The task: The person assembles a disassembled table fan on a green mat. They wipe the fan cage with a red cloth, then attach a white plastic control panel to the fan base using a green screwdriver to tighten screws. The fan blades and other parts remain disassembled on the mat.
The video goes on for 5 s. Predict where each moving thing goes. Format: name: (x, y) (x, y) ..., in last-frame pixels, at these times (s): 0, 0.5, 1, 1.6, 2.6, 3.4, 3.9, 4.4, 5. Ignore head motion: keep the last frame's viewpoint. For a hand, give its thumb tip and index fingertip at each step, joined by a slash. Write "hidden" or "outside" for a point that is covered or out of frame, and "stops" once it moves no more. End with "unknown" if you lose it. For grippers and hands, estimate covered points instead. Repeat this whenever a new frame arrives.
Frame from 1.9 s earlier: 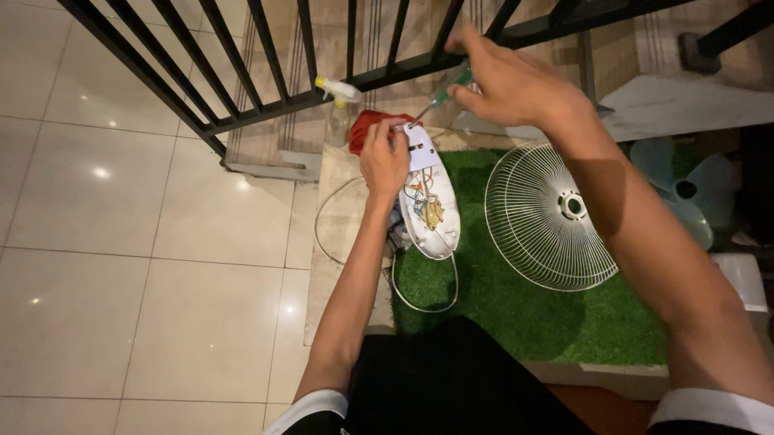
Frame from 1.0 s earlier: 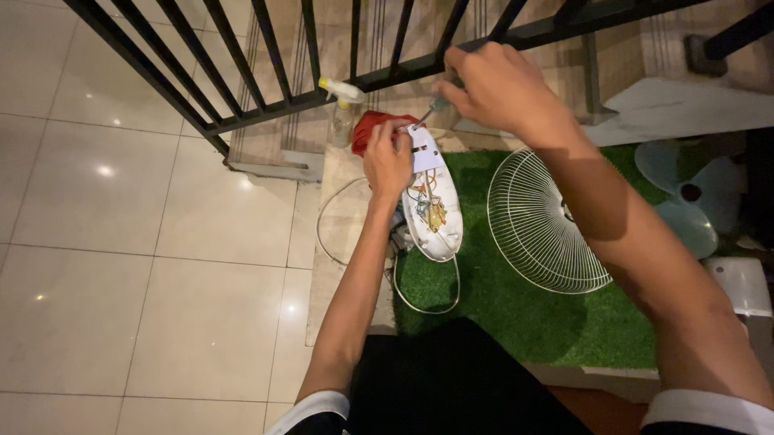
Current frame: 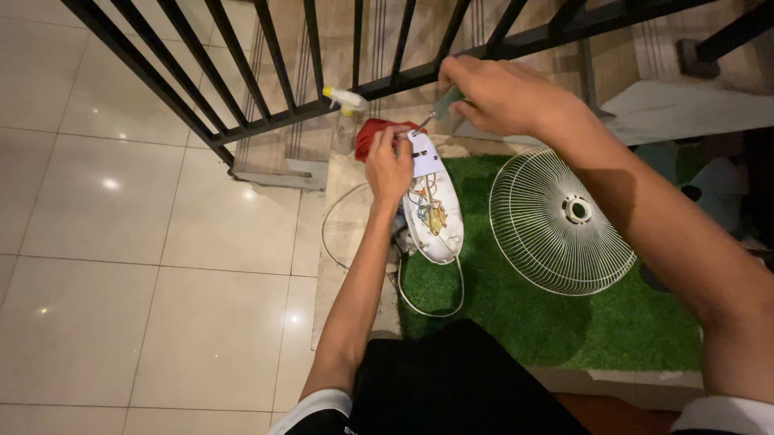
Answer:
green-handled screwdriver: (443, 105) (449, 111) (449, 111) (448, 110) (447, 108) (448, 111) (446, 108) (452, 115) (495, 114)
right hand: (454, 112)/(454, 78) (454, 115)/(478, 78) (449, 99)/(475, 83) (456, 116)/(458, 101) (454, 112)/(471, 94) (477, 112)/(472, 98) (464, 113)/(461, 96) (462, 118)/(486, 104) (513, 125)/(517, 115)

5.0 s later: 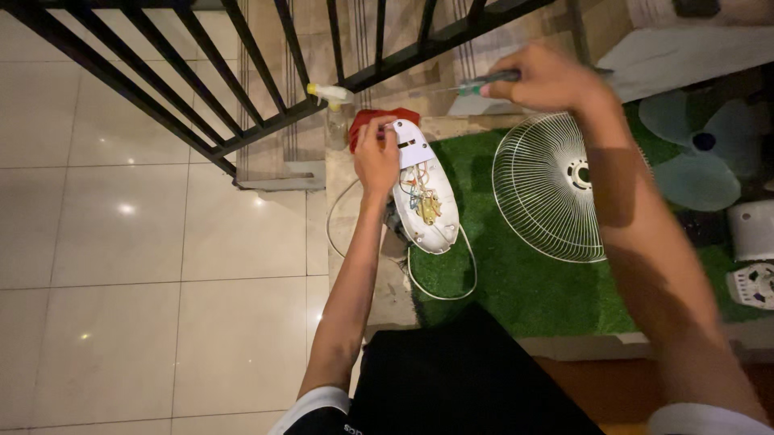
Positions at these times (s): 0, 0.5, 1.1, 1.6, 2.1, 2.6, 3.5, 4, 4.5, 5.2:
green-handled screwdriver: (469, 88) (478, 168) (472, 187) (469, 196) stops
left hand: (389, 127)/(392, 119) (388, 136)/(393, 121) (394, 143)/(393, 112) (394, 151)/(393, 108) (414, 168)/(393, 112) (420, 169)/(394, 112) (414, 170)/(394, 116) (417, 167)/(393, 117) (411, 171)/(393, 118) (410, 169)/(391, 117)
right hand: (490, 97)/(494, 86) (481, 180)/(484, 173) (481, 214)/(483, 187) (491, 244)/(490, 232) (486, 249)/(483, 246) (484, 246)/(483, 241) (454, 160)/(444, 154) (416, 148)/(408, 140) (412, 154)/(407, 146) (409, 161)/(404, 153)

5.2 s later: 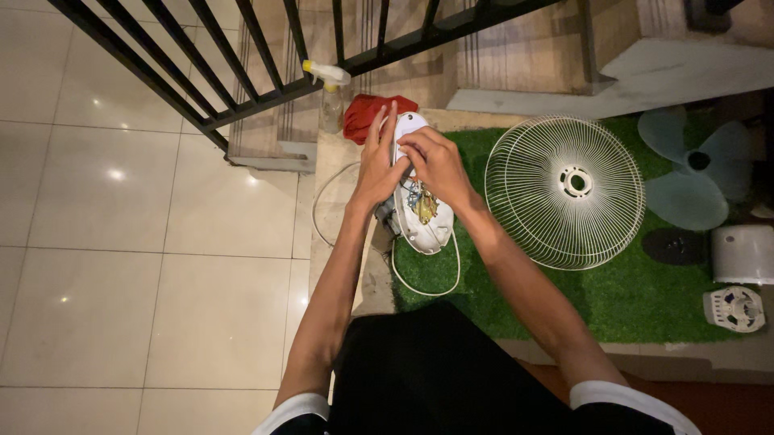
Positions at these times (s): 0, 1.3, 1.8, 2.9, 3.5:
left hand: (407, 158)/(393, 102) (402, 155)/(402, 125) (402, 150)/(396, 139) stops
right hand: (406, 150)/(402, 141) (407, 148)/(404, 141) (409, 147)/(403, 141) (481, 170)/(482, 168) (483, 195)/(486, 191)

